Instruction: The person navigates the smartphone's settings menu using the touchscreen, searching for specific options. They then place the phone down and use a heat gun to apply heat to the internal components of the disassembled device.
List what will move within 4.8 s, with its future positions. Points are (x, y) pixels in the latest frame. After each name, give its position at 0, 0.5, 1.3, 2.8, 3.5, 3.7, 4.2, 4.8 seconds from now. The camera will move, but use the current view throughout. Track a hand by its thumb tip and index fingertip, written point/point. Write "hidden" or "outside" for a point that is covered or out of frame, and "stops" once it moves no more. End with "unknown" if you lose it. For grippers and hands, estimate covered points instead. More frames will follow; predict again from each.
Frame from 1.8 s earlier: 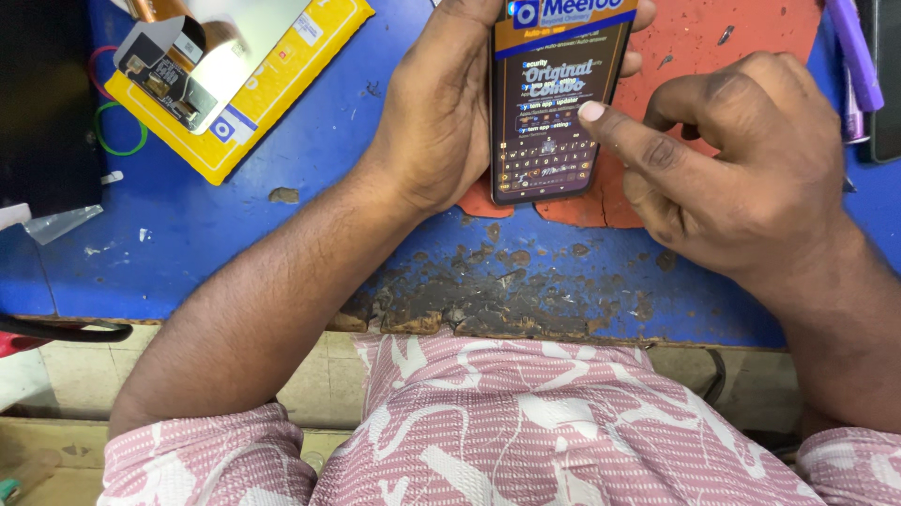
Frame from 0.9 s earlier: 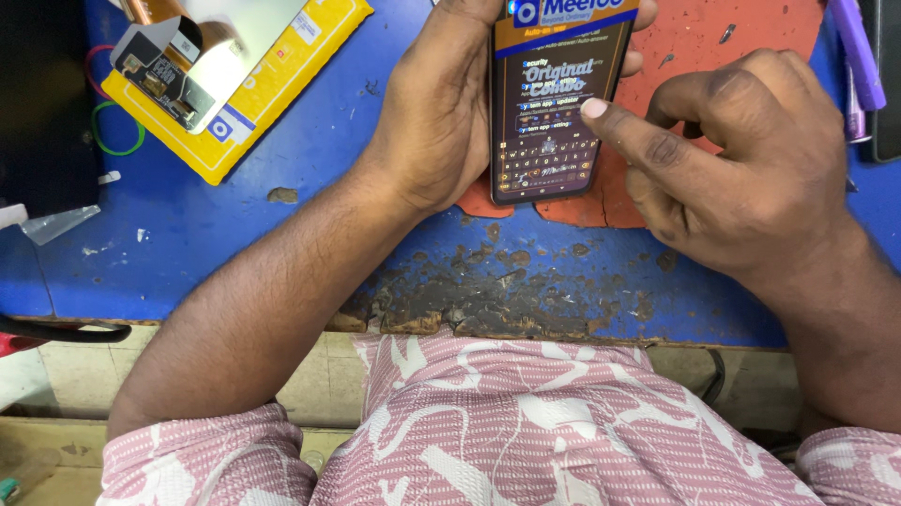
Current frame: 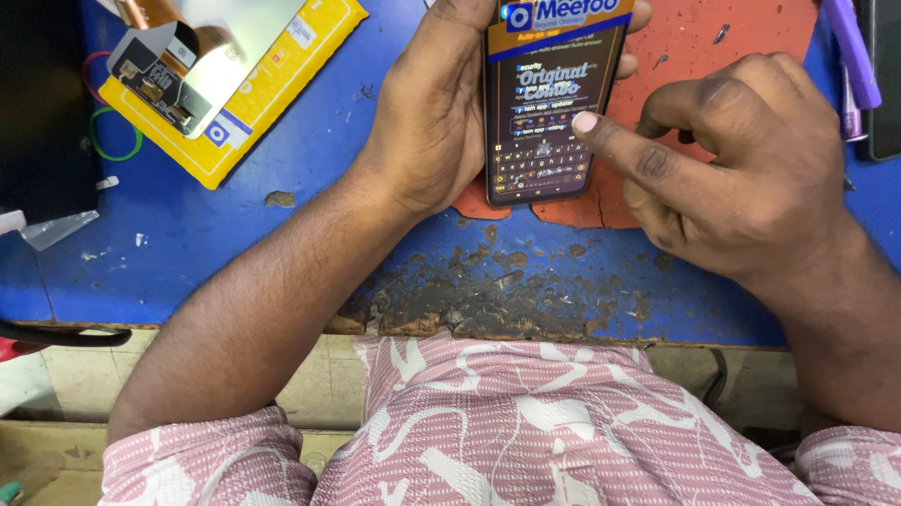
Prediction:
left hand: outside outside outside outside/(577, 7) outside/(568, 13) outside/(576, 16) outside/(579, 5) outside/(573, 21)
right hand: (636, 139)/(587, 133) (657, 132)/(586, 110) (662, 112)/(604, 88) (662, 121)/(599, 93) (678, 121)/(628, 73) (669, 124)/(607, 93) (635, 152)/(585, 133) (648, 127)/(593, 109)

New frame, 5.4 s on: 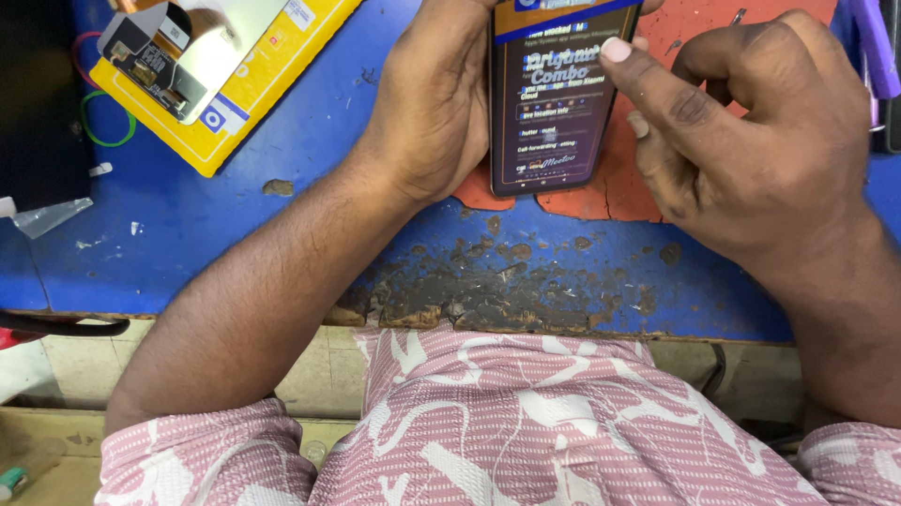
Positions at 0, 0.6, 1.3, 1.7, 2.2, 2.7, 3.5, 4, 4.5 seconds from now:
right hand: (690, 105)/(623, 67) (678, 116)/(647, 62) (644, 129)/(591, 119) (653, 127)/(594, 109) (681, 113)/(613, 80) (677, 108)/(629, 74) (655, 114)/(597, 102) (663, 113)/(607, 102) (666, 115)/(606, 98)

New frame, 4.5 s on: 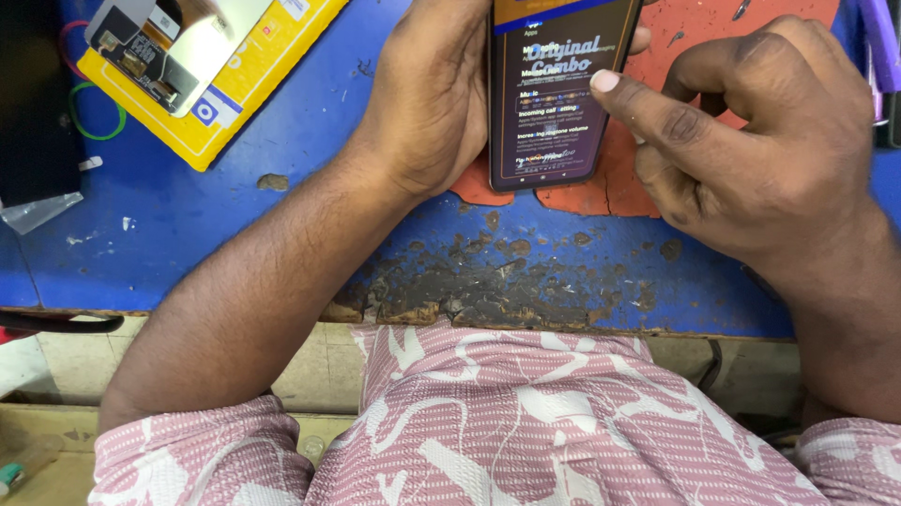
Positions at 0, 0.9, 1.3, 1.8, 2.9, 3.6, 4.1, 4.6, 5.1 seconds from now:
right hand: (670, 109)/(610, 91) (643, 128)/(596, 118) (674, 106)/(615, 76) (682, 115)/(644, 64) (641, 139)/(592, 130) (682, 104)/(611, 86) (681, 106)/(604, 84) (678, 105)/(601, 86) (674, 111)/(605, 94)

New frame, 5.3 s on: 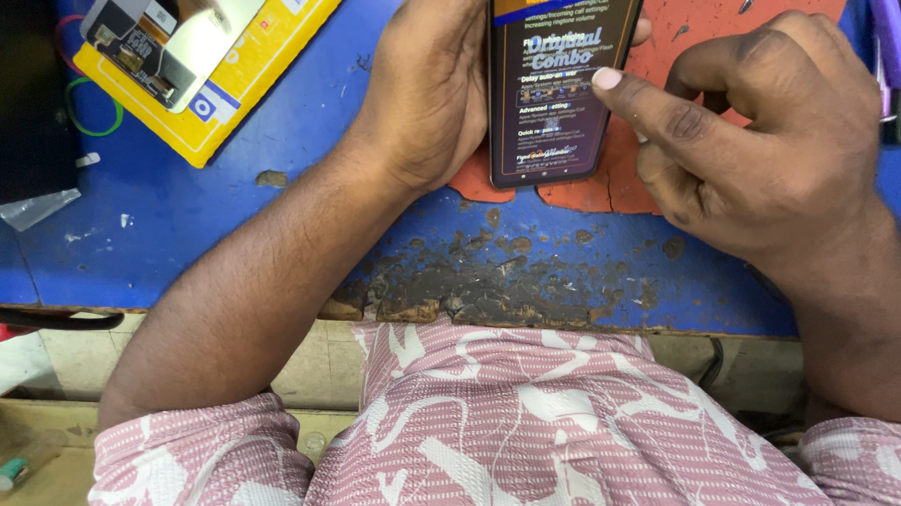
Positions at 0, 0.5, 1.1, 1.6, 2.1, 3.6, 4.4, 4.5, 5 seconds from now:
right hand: (674, 103)/(606, 87) (668, 110)/(602, 86) (614, 163)/(573, 143) (668, 114)/(603, 99) (664, 110)/(596, 93) stops

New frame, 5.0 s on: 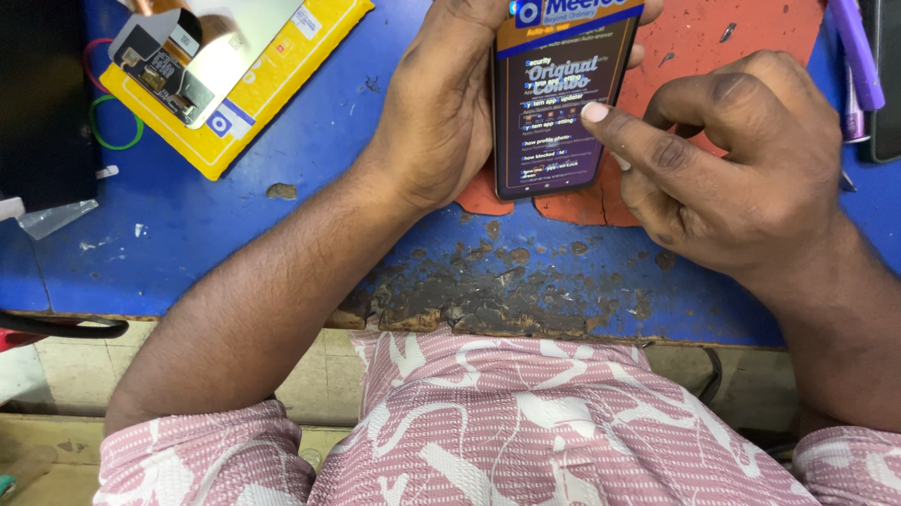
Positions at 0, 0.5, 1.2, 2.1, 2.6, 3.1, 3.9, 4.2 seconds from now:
right hand: (654, 132)/(593, 118) (650, 132)/(588, 117) (651, 131)/(590, 116) (647, 132)/(592, 121) (652, 132)/(592, 121) (654, 132)/(593, 121) (628, 160)/(577, 147) (634, 150)/(578, 135)

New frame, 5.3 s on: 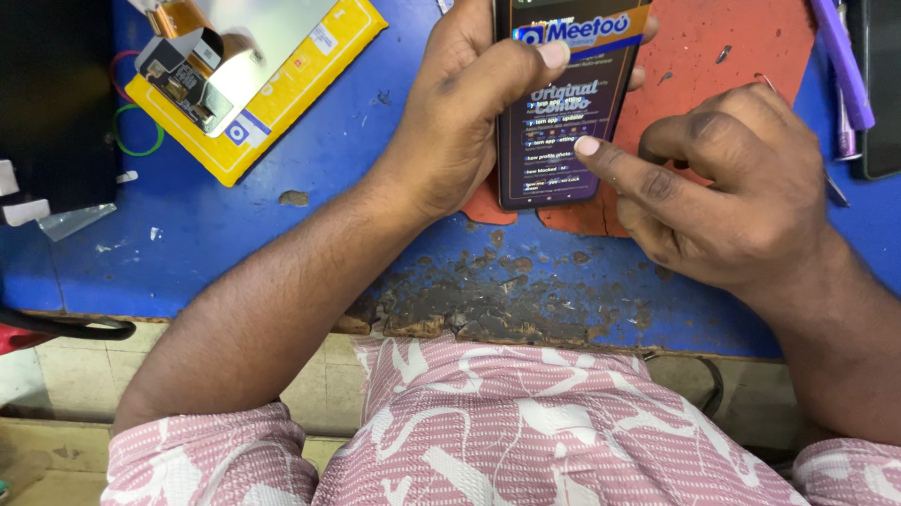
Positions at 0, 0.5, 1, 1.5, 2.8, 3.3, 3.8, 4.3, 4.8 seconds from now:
left hand: (551, 54)/(594, 10) (548, 9)/outside (553, 52)/outside outside/(591, 10) outside/(570, 4) outside/(569, 4) outside/(573, 4) outside/(567, 4) outside/(575, 8)
right hand: (638, 166)/(588, 154) (637, 166)/(586, 159) (639, 165)/(591, 155) (599, 198)/(584, 183) (617, 210)/(586, 196) (609, 207)/(589, 182) (601, 213)/(577, 194) (604, 208)/(583, 193) (609, 205)/(585, 192)

